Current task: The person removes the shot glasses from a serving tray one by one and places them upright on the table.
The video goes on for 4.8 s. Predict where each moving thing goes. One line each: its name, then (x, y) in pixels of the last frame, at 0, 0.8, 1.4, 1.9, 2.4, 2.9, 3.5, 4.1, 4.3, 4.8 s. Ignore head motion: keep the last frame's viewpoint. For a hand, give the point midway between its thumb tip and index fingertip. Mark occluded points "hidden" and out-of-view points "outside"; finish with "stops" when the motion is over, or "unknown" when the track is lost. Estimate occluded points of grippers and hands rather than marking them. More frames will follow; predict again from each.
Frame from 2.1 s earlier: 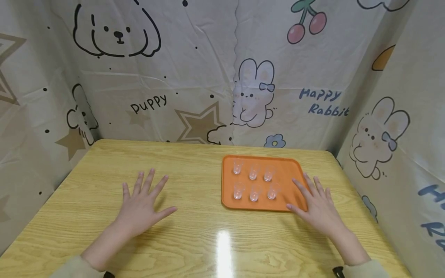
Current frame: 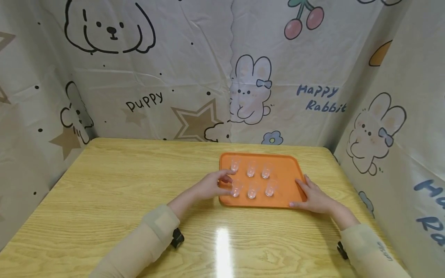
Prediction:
clear shot glass: (236, 189) (236, 189) (228, 180) (208, 159) (203, 156) stops
left hand: (234, 182) (236, 184) (229, 175) (210, 155) (203, 152) (203, 153) (201, 148) (226, 160) (236, 169) (251, 182)

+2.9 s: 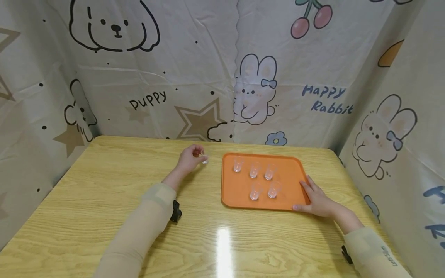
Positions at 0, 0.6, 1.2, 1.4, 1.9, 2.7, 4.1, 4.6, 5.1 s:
clear shot glass: (254, 193) (254, 193) (254, 193) (254, 193) (254, 193) (255, 193) (201, 153) (188, 151) (188, 156)
left hand: (205, 153) (204, 148) (228, 161) (238, 170) (253, 183) (257, 190) (203, 148) (190, 146) (190, 149)

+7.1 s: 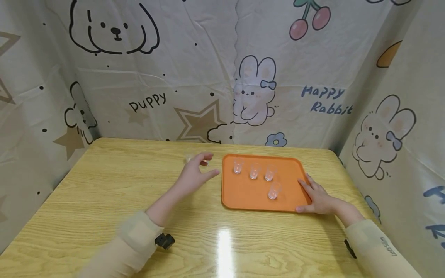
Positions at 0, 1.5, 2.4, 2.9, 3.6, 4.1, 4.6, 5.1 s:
clear shot glass: (273, 192) (273, 192) (269, 191) (261, 177) (217, 146) (179, 138) (170, 149) (171, 156)
left hand: (216, 161) (274, 186) (272, 186) (263, 171) (220, 142) (182, 135) (172, 145) (172, 151)

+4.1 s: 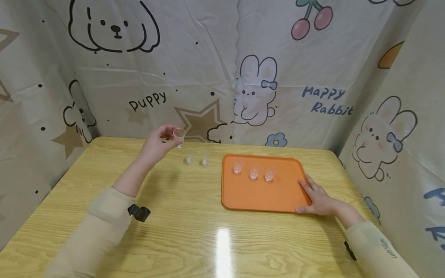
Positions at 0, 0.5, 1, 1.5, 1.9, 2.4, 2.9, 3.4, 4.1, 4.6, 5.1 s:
clear shot glass: (179, 137) (170, 149) (171, 156) stops
left hand: (183, 135) (172, 145) (172, 150) (170, 148) (176, 146) (192, 149) (215, 154) (230, 158) (239, 162) stops

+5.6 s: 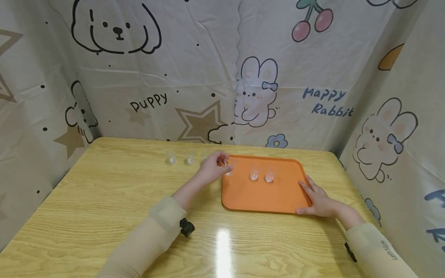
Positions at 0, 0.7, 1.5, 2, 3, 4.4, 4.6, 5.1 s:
clear shot glass: (229, 168) (209, 169) (204, 173) stops
left hand: (230, 162) (210, 166) (206, 168) (208, 161) (244, 161) (257, 170) (256, 171) (250, 166)

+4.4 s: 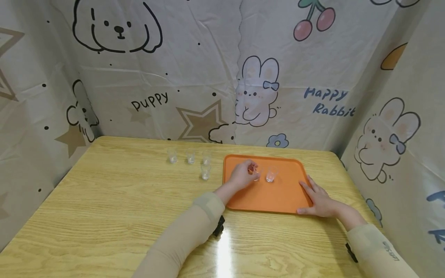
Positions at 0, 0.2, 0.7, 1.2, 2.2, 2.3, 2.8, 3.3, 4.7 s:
clear shot glass: (256, 174) (255, 174) (248, 170) (222, 156) (184, 170) (184, 170) (187, 171) stops
left hand: (257, 170) (257, 170) (251, 166) (224, 153) (185, 164) (186, 166) (189, 167) (193, 159) (256, 158)

